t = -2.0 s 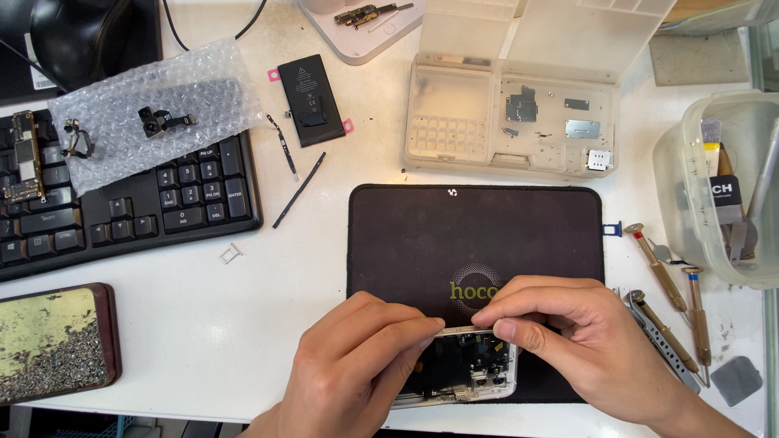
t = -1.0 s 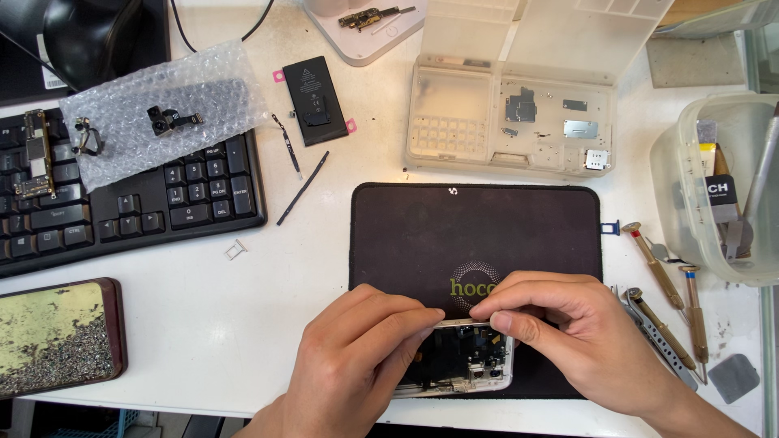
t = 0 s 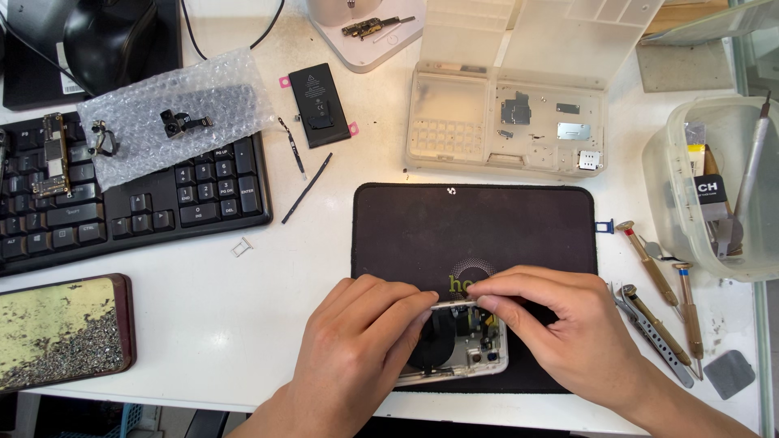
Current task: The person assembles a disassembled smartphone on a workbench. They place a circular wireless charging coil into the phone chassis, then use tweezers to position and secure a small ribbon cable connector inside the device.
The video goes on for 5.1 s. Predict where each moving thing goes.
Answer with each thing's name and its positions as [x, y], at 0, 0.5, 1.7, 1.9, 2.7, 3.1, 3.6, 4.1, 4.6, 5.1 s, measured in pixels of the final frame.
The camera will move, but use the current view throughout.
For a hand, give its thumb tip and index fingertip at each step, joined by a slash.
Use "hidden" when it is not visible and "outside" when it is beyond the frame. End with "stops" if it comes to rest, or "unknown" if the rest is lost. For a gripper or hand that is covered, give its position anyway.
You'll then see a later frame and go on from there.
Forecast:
white open smartphone chassis: [425, 347] [425, 345] [438, 344] [435, 344] [430, 343] [437, 340] [438, 343] [441, 341] [436, 339] [432, 339]
curved-tip metal tweezers: [621, 308] [621, 308] [621, 308] [621, 308] [621, 308] [638, 322] [622, 326] [541, 328] [534, 335] [535, 334]
left hand: [422, 319]/[426, 296] [431, 338]/[421, 300] [430, 323]/[425, 330] [427, 322]/[425, 321] [423, 327]/[432, 313] [425, 336]/[437, 311] [465, 392]/[452, 298] stops
right hand: [485, 306]/[474, 289] [483, 305]/[476, 288] [492, 309]/[483, 292] [491, 310]/[484, 293] [489, 307]/[482, 290] [628, 302]/[632, 281] [618, 328]/[629, 303] [534, 342]/[518, 309] [515, 347]/[502, 317] [515, 343]/[499, 313]

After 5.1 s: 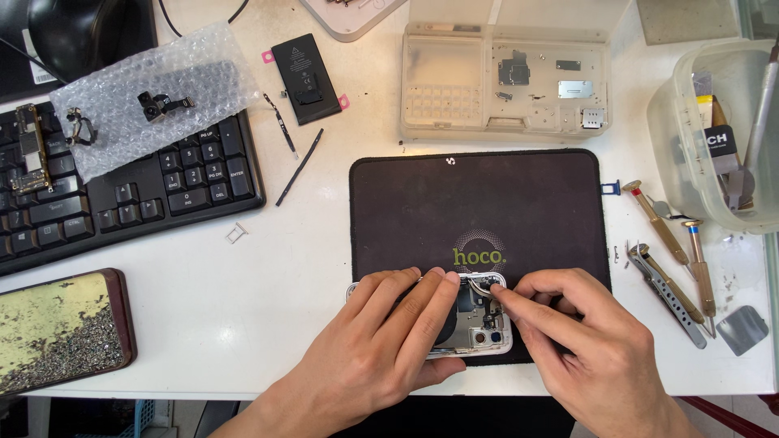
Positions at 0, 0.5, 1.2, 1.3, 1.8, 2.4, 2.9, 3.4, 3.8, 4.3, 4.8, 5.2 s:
curved-tip metal tweezers: [536, 305] [532, 308] [533, 308] [534, 307] [539, 292] [509, 269] [508, 271] [525, 273] [515, 286] [513, 287] [511, 281] [516, 273]
left hand: [463, 369]/[448, 279] [460, 370]/[446, 287] [459, 370]/[444, 288] [460, 369]/[447, 285] [461, 369]/[450, 283] [462, 361]/[445, 281] [462, 363]/[436, 290] [467, 361]/[437, 290] [469, 357]/[440, 288] stops
right hand: [516, 315]/[498, 287] [514, 315]/[497, 287] [515, 320]/[500, 289] [516, 320]/[503, 290] [524, 295]/[515, 262] [472, 279]/[464, 261] [469, 281]/[462, 264] [487, 277]/[479, 266] [481, 286]/[471, 271] [484, 290]/[472, 271] [482, 288]/[473, 272] [481, 279]/[471, 268]

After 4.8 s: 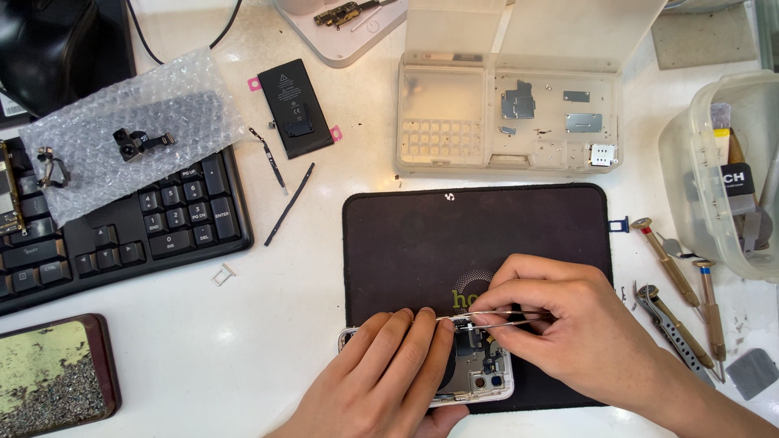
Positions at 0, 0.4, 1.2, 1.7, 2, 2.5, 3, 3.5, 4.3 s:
curved-tip metal tweezers: [514, 318] [519, 312] [524, 333] [524, 328] [524, 325] [519, 328] stops
left hand: [469, 415]/[441, 330] [465, 413]/[439, 328] [457, 420]/[437, 346] [456, 411]/[433, 341] stops
right hand: [485, 332]/[475, 314] [484, 324]/[473, 310] [488, 344]/[464, 333] [485, 340]/[460, 330] [485, 333]/[462, 325] [485, 332]/[459, 323] [485, 336]/[449, 329] [482, 331]/[453, 325] [479, 326]/[454, 323]

